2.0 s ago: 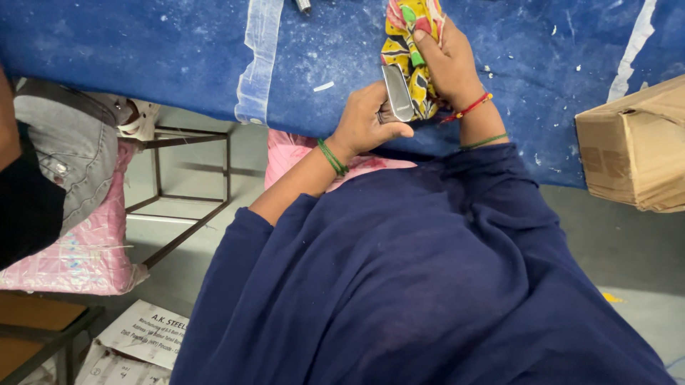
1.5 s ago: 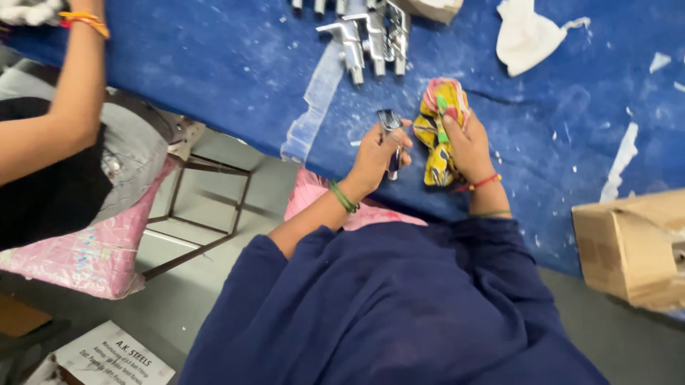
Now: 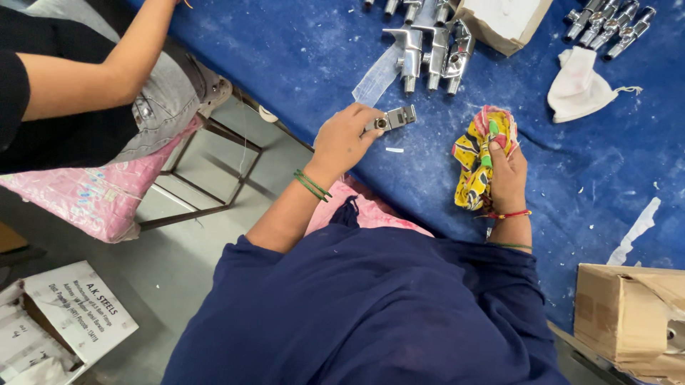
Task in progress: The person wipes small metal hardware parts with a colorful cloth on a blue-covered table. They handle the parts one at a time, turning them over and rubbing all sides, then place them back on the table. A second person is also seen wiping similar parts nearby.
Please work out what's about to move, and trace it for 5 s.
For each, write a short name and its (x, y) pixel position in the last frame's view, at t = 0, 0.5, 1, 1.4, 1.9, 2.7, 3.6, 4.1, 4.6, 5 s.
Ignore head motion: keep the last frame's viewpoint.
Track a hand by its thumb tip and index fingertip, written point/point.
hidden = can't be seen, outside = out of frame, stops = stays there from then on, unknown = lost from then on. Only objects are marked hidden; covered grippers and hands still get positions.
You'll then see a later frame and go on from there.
yellow patterned cloth: (482, 155) (481, 157) (479, 165) (484, 159) (491, 164) (473, 176) (483, 178) stops
chrome tap body: (390, 120) (392, 124) (406, 138) (458, 171) (453, 164) (436, 176) (434, 185) (438, 145) (441, 136) (441, 147)
left hand: (380, 134)/(382, 118) (383, 138)/(382, 125) (406, 154)/(400, 144) (466, 152)/(460, 154) (464, 158)/(460, 158) (440, 139)/(443, 154) (441, 138)/(444, 149) (428, 126)/(439, 142) (434, 120)/(451, 141) (439, 124)/(450, 141)
right hand: (494, 143)/(494, 126) (493, 147)/(494, 127) (490, 150)/(498, 120) (472, 168)/(485, 142) (476, 161)/(477, 148) (448, 178)/(457, 180) (451, 177)/(471, 160) (442, 186)/(457, 169) (441, 180)/(456, 164) (460, 164)/(470, 153)

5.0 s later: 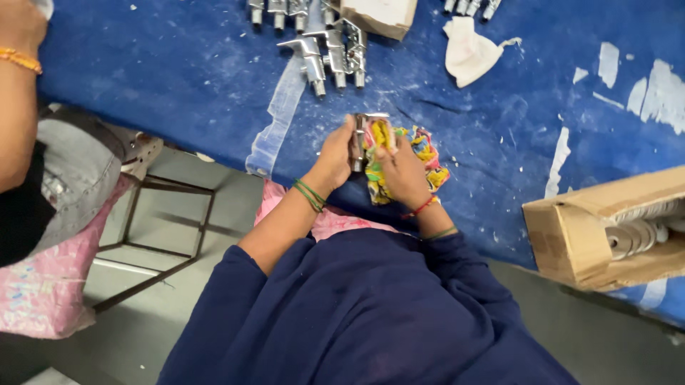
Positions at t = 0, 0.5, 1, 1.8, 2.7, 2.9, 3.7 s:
chrome tap body: (359, 139) (362, 134) (379, 151) (368, 138) (355, 136) (346, 136) (181, 48)
left hand: (348, 118)/(364, 131) (366, 128)/(364, 119) (387, 169)/(384, 132) (375, 141)/(377, 137) (341, 120)/(368, 120) (340, 129)/(354, 124) (194, 67)/(169, 47)
right hand: (377, 151)/(384, 137) (394, 140)/(380, 141) (390, 153)/(385, 144) (401, 153)/(403, 133) (404, 149)/(404, 134) (402, 150)/(402, 135) (406, 156)/(410, 141)

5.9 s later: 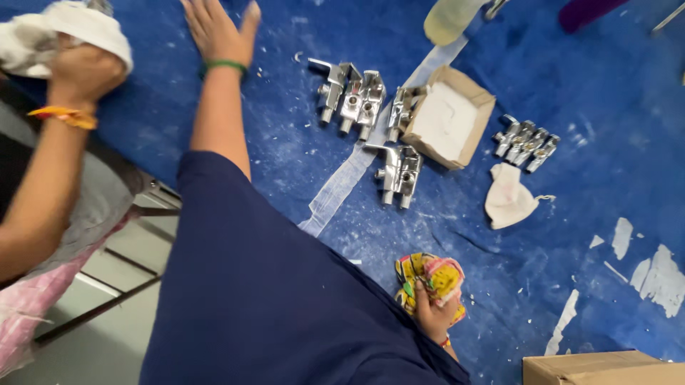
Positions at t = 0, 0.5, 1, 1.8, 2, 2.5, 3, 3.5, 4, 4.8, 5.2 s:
yellow patterned cloth: (430, 282) (435, 290) (558, 289) (438, 225) (445, 240) (435, 272) (425, 272) (438, 277) (463, 285) (453, 278) (477, 294)
chrome tap body: (409, 175) (409, 175) (409, 175) (438, 180) (443, 196) (382, 240) (381, 240) (381, 239) (392, 249) (383, 230) (392, 240)
left hand: (256, 6)/outside (352, 196)/(331, 161) (383, 268)/(363, 229) (400, 277)/(390, 250) (393, 270)/(391, 250) (401, 231)/(403, 211) (375, 232)/(411, 228) (374, 223)/(406, 210) (373, 220)/(418, 215) (363, 215)/(401, 204) (370, 214)/(411, 212)
right hand: (421, 281)/(429, 270) (434, 286)/(438, 275) (559, 298)/(551, 274) (426, 219)/(447, 193) (432, 231)/(452, 207) (440, 284)/(450, 264) (395, 274)/(416, 247) (413, 275)/(425, 254) (450, 280)/(460, 264) (401, 283)/(423, 271) (453, 295)/(466, 292)

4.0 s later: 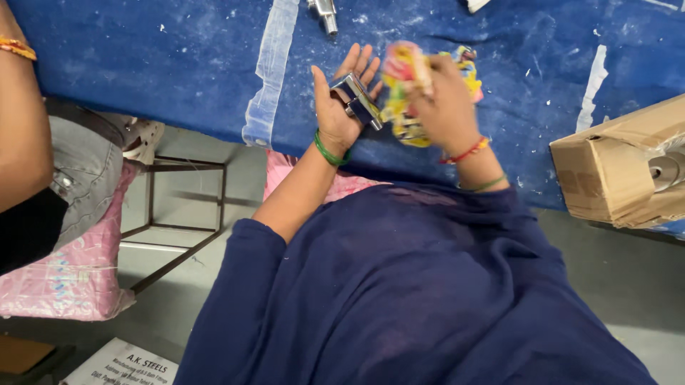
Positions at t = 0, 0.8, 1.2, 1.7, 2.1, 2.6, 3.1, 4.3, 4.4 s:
yellow patterned cloth: (423, 91) (406, 86) (438, 91) (398, 66) (414, 97) (403, 68) (384, 97) (399, 77) (387, 90)
chrome tap body: (356, 99) (346, 89) (356, 93) (365, 109) (361, 87) (354, 101) (331, 93) (351, 122) (352, 120)
left hand: (312, 67)/(358, 46) (307, 72)/(349, 51) (307, 64)/(359, 52) (347, 71)/(371, 71) (331, 66)/(370, 60) (366, 96)/(374, 85) (309, 86)/(352, 79) (375, 123)/(369, 102) (373, 113)/(364, 91)
right hand: (406, 90)/(413, 71) (359, 114)/(376, 94) (413, 102)/(429, 97) (361, 72)/(361, 31) (384, 148)/(376, 120) (398, 78)/(390, 55) (361, 96)/(358, 93) (353, 84)/(349, 62) (339, 120)/(332, 104)

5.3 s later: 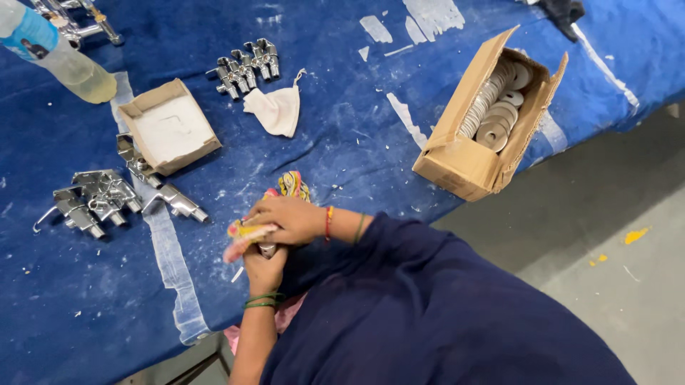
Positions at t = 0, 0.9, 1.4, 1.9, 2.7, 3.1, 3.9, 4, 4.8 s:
yellow patterned cloth: (270, 212) (292, 215) (298, 213) (280, 206) (287, 203) (283, 193) (281, 204) (274, 209) (267, 217)
chrome tap body: (267, 247) (276, 234) (273, 223) (269, 213) (262, 224) (285, 212) (261, 231) (271, 232) (269, 233)
left hand: (286, 240)/(271, 225) (288, 225)/(270, 215) (293, 223)/(274, 213) (265, 215)/(274, 215) (238, 222)/(263, 209) (276, 213)/(272, 202) (238, 228)/(267, 219) (254, 221)/(284, 224) (248, 232)/(269, 216)
right hand: (262, 242)/(243, 226) (287, 232)/(274, 217) (293, 217)/(273, 208) (278, 218)/(265, 196) (272, 189)/(265, 176) (279, 204)/(271, 189) (288, 196)/(271, 193) (278, 212)/(265, 203) (266, 252)/(254, 229)

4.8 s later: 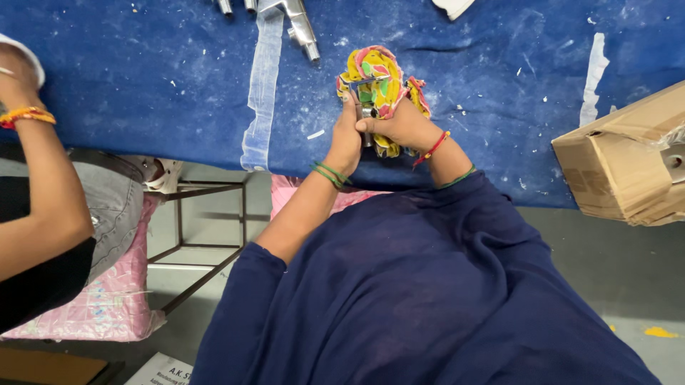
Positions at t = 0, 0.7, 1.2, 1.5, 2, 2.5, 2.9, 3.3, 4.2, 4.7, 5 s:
yellow patterned cloth: (380, 91) (390, 93) (398, 98) (372, 112) (368, 100) (381, 109) (378, 113) (379, 122) (389, 119) (382, 138) (386, 135)
chrome tap body: (365, 109) (368, 105) (345, 106) (339, 104) (328, 100) (317, 95) (318, 94) (327, 100) (345, 86) (357, 88) (356, 91)
left hand: (347, 95)/(374, 90) (375, 98)/(379, 101) (339, 97)/(363, 85) (318, 90)/(356, 72) (319, 90)/(335, 61) (322, 92)/(330, 61) (321, 90)/(336, 66) (344, 102)/(339, 71) (345, 94)/(354, 76) (360, 103)/(355, 84) (360, 102)/(358, 84)
right hand: (359, 128)/(357, 95) (380, 113)/(377, 83) (408, 93)/(391, 81) (335, 168)/(345, 117) (328, 115)/(335, 70) (362, 141)/(354, 111) (343, 130)/(356, 94) (353, 117)/(363, 99) (355, 128)/(365, 100) (367, 124)/(376, 98) (366, 128)/(376, 103)

